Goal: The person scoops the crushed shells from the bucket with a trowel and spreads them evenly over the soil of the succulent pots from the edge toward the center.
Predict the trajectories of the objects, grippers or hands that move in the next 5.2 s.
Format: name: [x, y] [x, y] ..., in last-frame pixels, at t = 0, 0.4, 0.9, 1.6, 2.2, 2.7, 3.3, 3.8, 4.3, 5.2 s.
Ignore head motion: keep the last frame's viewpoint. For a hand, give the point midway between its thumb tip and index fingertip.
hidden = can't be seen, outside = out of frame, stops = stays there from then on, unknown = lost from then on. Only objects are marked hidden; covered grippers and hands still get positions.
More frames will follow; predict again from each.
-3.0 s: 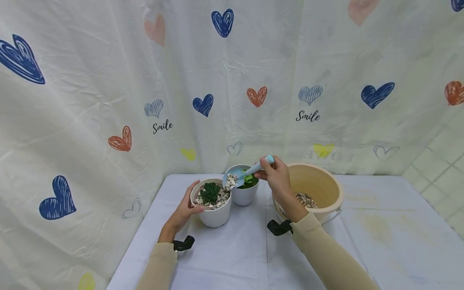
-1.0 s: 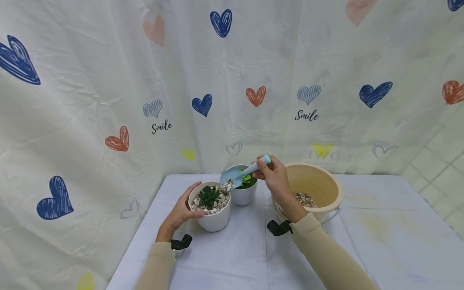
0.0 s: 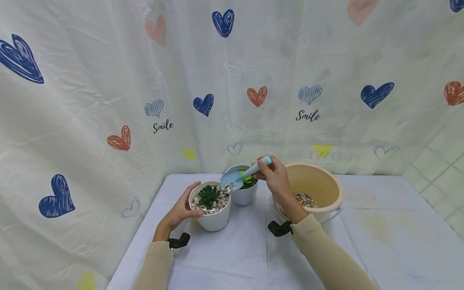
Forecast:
light blue trowel: [245, 173] [246, 173] [246, 172] [243, 172] [242, 172] [240, 173] [239, 172] [238, 172] [241, 171] [301, 158]
left hand: [207, 198] [208, 198] [206, 198] [202, 197] [209, 198] [206, 197] [203, 195] [201, 194] [200, 192] [211, 180]
right hand: [264, 161] [266, 160] [266, 160] [262, 161] [261, 161] [258, 163] [256, 163] [255, 165] [260, 163] [332, 147]

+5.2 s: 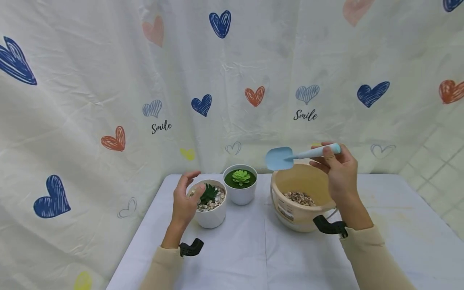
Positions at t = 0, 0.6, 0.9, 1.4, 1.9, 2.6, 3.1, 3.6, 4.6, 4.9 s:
light blue trowel: [299, 156] [318, 179] [315, 180] [305, 186] [302, 189] [301, 189] [304, 184] [306, 181] [314, 178] [313, 177]
left hand: [209, 180] [275, 192] [281, 184] [286, 184] stops
right hand: [330, 146] [330, 166] [323, 170] [309, 175] [308, 175] [312, 172] [319, 166] [327, 163] [344, 164] [344, 165]

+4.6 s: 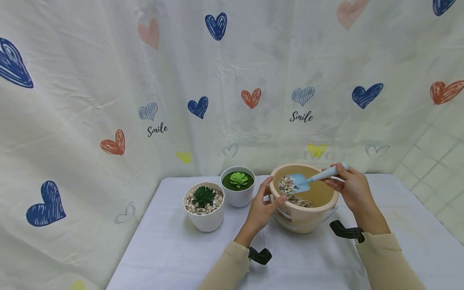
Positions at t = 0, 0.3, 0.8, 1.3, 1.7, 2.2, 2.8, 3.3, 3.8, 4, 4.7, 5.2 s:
light blue trowel: [312, 179] [312, 178] [312, 177] [311, 171] [292, 166] [275, 167] [252, 172] [245, 174] stops
left hand: [284, 186] [284, 187] [284, 186] [278, 195] [247, 193] [208, 185] [205, 199] stops
right hand: [341, 165] [342, 165] [344, 165] [340, 160] [319, 154] [302, 153] [278, 157] [269, 158] [263, 159] stops

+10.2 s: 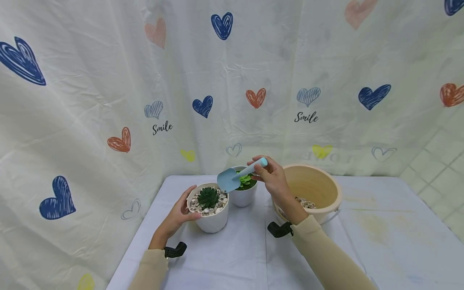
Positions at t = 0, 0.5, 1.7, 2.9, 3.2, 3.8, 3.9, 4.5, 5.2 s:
light blue trowel: [240, 175] [240, 175] [260, 162] [321, 181] [316, 183] [307, 186] [306, 186] [302, 190] [301, 192]
left hand: [203, 200] [201, 199] [204, 187] [281, 188] [285, 186] stops
right hand: [259, 163] [260, 163] [288, 153] [339, 170] [328, 171] [313, 172] [312, 173] [311, 177] [310, 180]

